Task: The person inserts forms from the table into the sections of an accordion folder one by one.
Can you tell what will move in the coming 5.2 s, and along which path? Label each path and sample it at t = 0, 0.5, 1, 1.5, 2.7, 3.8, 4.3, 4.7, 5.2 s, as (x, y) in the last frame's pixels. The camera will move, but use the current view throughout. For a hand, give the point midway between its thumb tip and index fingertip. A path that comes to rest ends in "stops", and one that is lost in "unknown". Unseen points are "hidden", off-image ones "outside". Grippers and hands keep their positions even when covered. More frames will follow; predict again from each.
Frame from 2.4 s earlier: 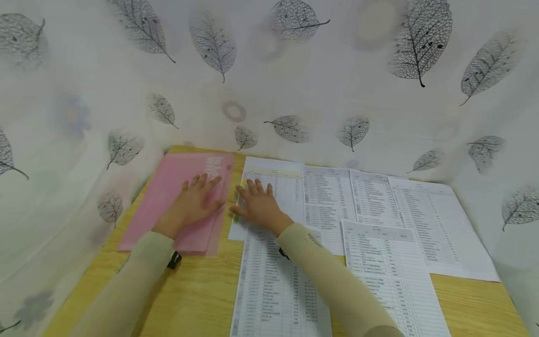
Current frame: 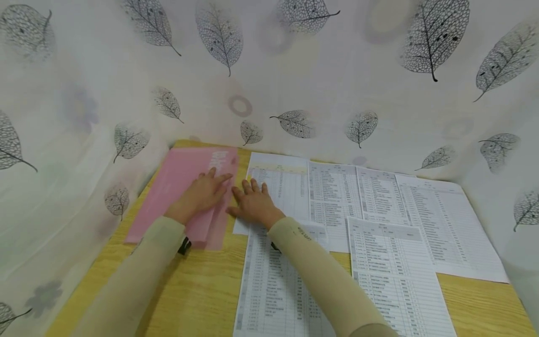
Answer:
left hand: (228, 179) (221, 173) (222, 180) (214, 171) (187, 154) (193, 159) stops

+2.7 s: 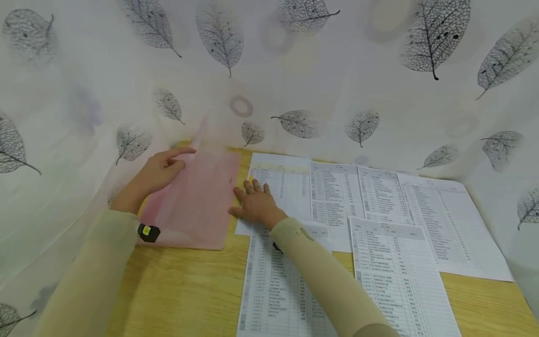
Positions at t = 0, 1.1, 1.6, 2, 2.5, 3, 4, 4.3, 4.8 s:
printed paper form: (287, 280) (287, 280) (287, 280) (287, 280) (287, 280) (287, 280) (287, 280) (293, 275) (299, 274)
left hand: (189, 155) (195, 160) (194, 160) (196, 160) stops

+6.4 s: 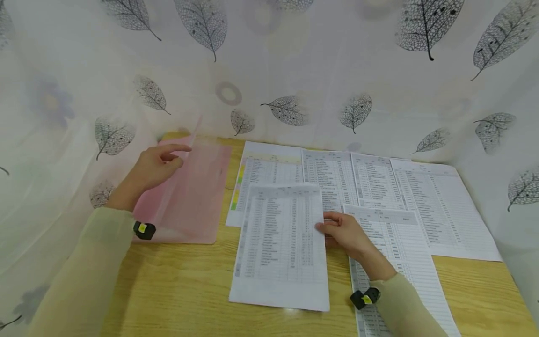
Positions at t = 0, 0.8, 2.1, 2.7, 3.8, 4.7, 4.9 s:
pink plastic folder: (179, 192) (177, 192) (174, 192) (171, 193) (165, 198) stops
printed paper form: (282, 242) (264, 209) (240, 183) (227, 182) (216, 179) (202, 183) (201, 184)
right hand: (315, 221) (304, 189) (277, 164) (261, 159) (251, 153) (227, 161) (224, 163)

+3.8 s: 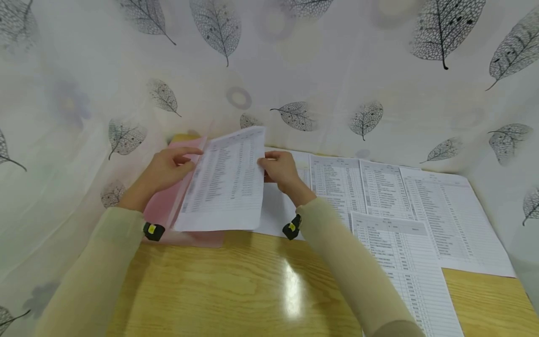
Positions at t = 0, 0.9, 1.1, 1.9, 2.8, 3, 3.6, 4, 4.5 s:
printed paper form: (225, 182) (211, 185) (210, 186) (207, 185) (201, 185) (200, 186) (199, 185) (202, 184) (203, 182)
right hand: (260, 157) (235, 164) (233, 166) (235, 172) (221, 174) (220, 174) (215, 180) (216, 191) (216, 189)

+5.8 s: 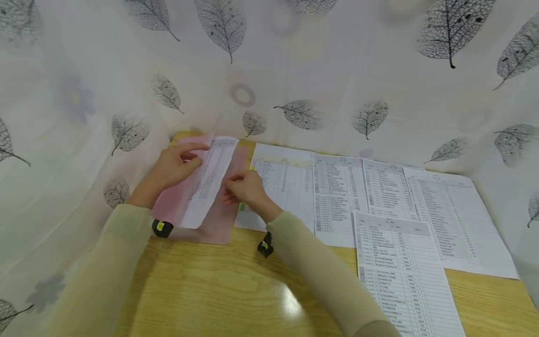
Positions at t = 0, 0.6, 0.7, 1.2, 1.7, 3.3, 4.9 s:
printed paper form: (404, 273) (404, 273) (404, 273) (404, 273) (404, 273) (402, 278) (382, 264)
right hand: (223, 184) (255, 176) (268, 174) (329, 183) (387, 203) (431, 241) (410, 227)

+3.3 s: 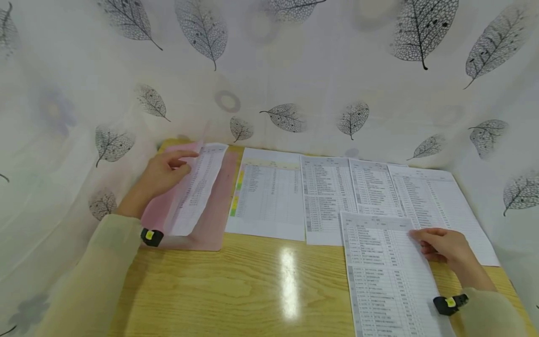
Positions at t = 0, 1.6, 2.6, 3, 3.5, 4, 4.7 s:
printed paper form: (390, 272) (370, 260) (352, 256) (345, 262) (332, 243) (309, 216) (287, 194)
right hand: (415, 235) (395, 222) (378, 225) (371, 234) (362, 222) (348, 201) (325, 181)

